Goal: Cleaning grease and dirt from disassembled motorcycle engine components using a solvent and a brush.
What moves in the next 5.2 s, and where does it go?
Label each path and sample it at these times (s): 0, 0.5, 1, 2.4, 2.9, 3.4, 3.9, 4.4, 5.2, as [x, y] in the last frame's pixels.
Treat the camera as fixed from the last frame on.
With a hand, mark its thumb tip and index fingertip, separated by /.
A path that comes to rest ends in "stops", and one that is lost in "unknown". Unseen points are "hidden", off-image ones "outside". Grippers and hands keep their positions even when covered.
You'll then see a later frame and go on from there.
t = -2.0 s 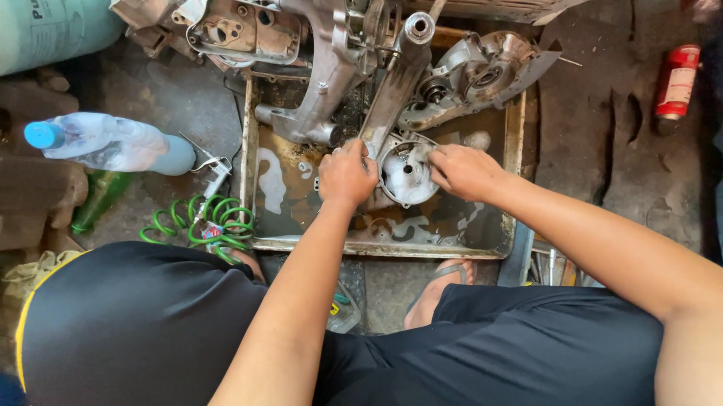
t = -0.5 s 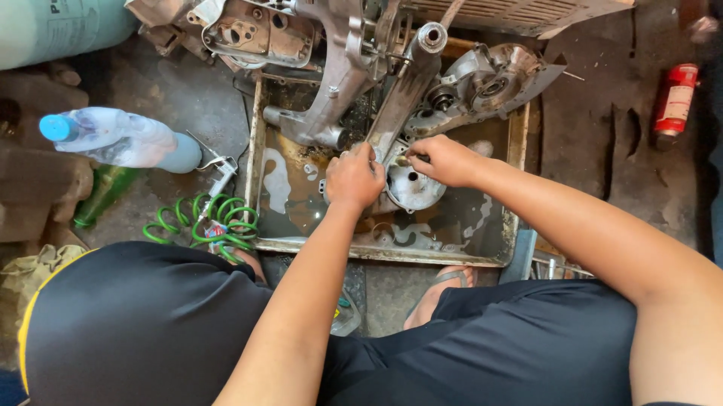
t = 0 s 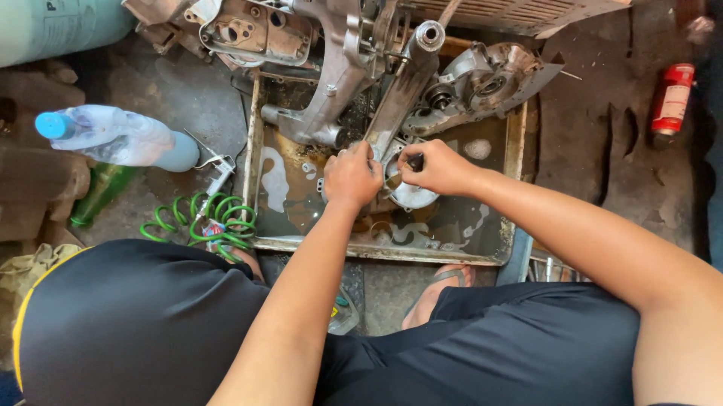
small black-handled cleaning brush: [411, 164] [433, 182] [434, 177] [443, 172] [429, 186] [425, 185] [435, 179] [438, 178] [444, 172]
right hand: [400, 175]/[402, 172] [429, 185]/[435, 182] [430, 182]/[435, 183] [440, 183]/[437, 176] [428, 194]/[430, 190] [419, 194]/[420, 190] [431, 185]/[437, 183] [434, 181]/[442, 180] [443, 174]/[444, 175]

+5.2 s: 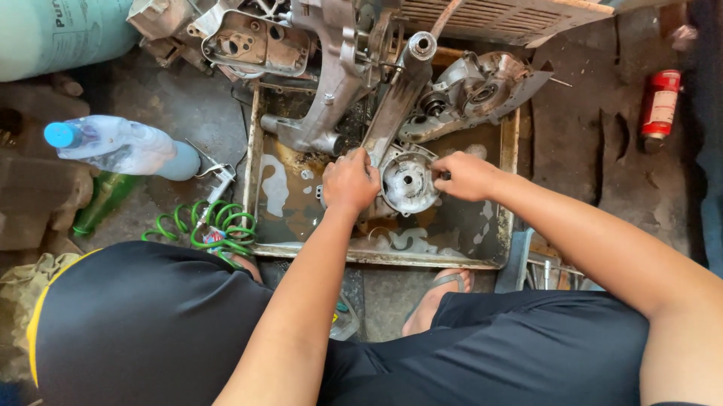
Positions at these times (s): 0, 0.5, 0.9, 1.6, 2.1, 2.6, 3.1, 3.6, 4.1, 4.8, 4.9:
small black-handled cleaning brush: [438, 176] [437, 174] [438, 178] [409, 168] [391, 171] [421, 164] [420, 198] [430, 184] [434, 181] [430, 184] [428, 186]
right hand: [437, 178]/[439, 179] [435, 180]/[439, 178] [435, 181]/[438, 183] [406, 174]/[405, 173] [391, 173]/[392, 174] [416, 167]/[417, 168] [415, 202]/[415, 200] [429, 191]/[434, 188] [431, 187]/[438, 189] [429, 189]/[436, 189] [426, 192]/[433, 192]

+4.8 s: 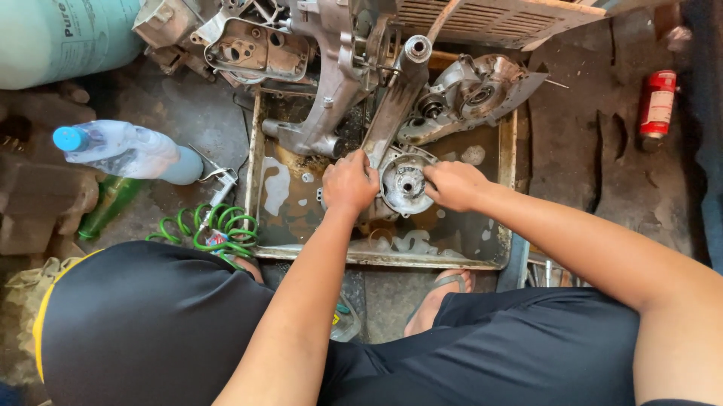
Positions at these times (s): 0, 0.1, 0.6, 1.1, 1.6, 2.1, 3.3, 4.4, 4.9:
small black-handled cleaning brush: [428, 183] [426, 184] [418, 201] [418, 193] [417, 190] [434, 170] [436, 176] [426, 162] [400, 180]
right hand: [427, 187]/[434, 188] [425, 191]/[432, 191] [420, 210]/[422, 207] [406, 204]/[410, 201] [410, 195]/[412, 203] [429, 178]/[436, 176] [434, 185]/[436, 181] [418, 168]/[420, 159] [399, 182]/[399, 178]

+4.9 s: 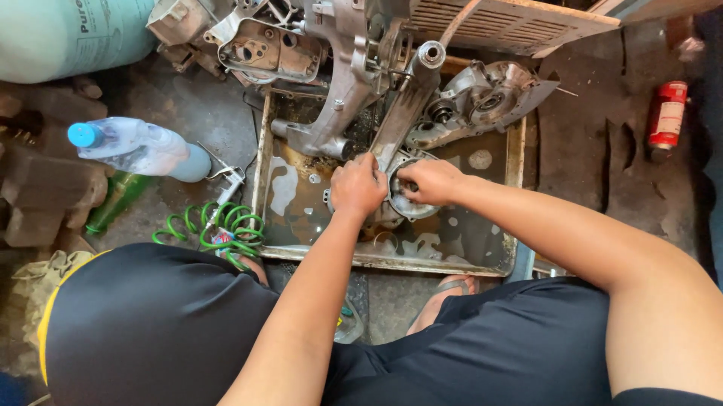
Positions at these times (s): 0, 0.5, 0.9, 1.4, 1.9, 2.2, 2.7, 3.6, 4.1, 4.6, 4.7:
small black-handled cleaning brush: [408, 185] [409, 180] [413, 203] [433, 183] [440, 173] [438, 176] [435, 188] [432, 194] [437, 187] [435, 190] [436, 184]
right hand: [407, 187]/[407, 183] [406, 188]/[407, 185] [414, 212]/[415, 208] [433, 195]/[435, 190] [436, 182]/[439, 182] [434, 183]/[436, 184] [428, 197]/[432, 203] [424, 200]/[425, 201] [436, 198]/[441, 197] stops

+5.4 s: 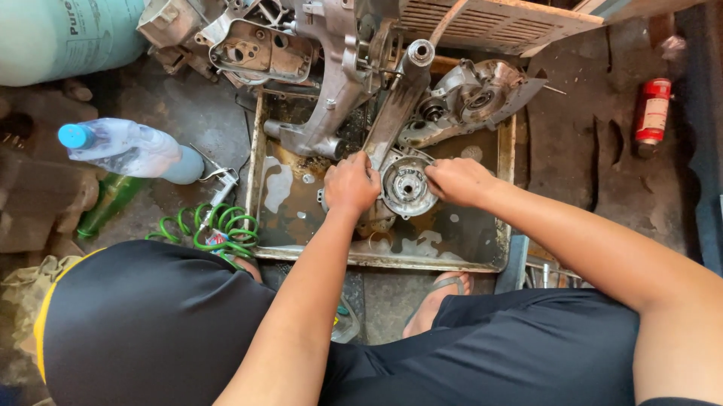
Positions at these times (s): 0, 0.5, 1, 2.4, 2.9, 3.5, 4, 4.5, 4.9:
small black-handled cleaning brush: [430, 179] [430, 189] [434, 164] [430, 179] [430, 186] [422, 195] [417, 193] stops
right hand: [430, 188]/[436, 185] [428, 195]/[433, 193] [427, 166]/[432, 166] [429, 188]/[433, 188] [425, 193]/[428, 192] [415, 200]/[423, 201] [410, 200]/[421, 201] [414, 199]/[424, 200] [419, 202]/[423, 200]

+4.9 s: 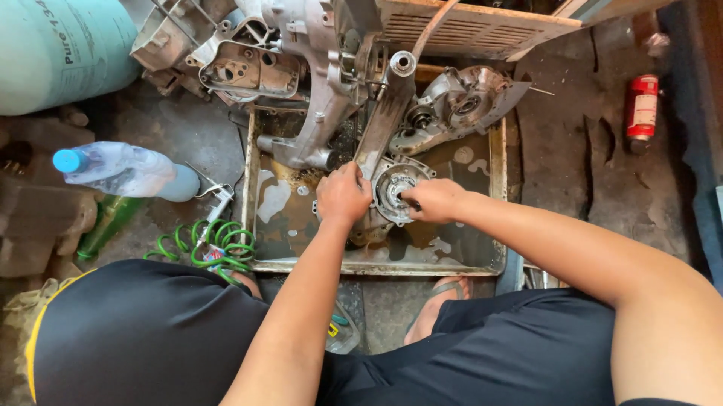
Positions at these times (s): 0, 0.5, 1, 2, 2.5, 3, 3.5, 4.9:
small black-handled cleaning brush: [408, 200] [413, 194] [417, 194] [417, 196] [415, 196] [418, 193] [415, 200] [401, 165]
right hand: [410, 211]/[414, 209] [417, 204]/[419, 200] [420, 202]/[423, 199] [416, 206]/[423, 201] [418, 205]/[424, 202] [414, 200]/[423, 199] [411, 208]/[420, 206] [393, 169]/[406, 173]

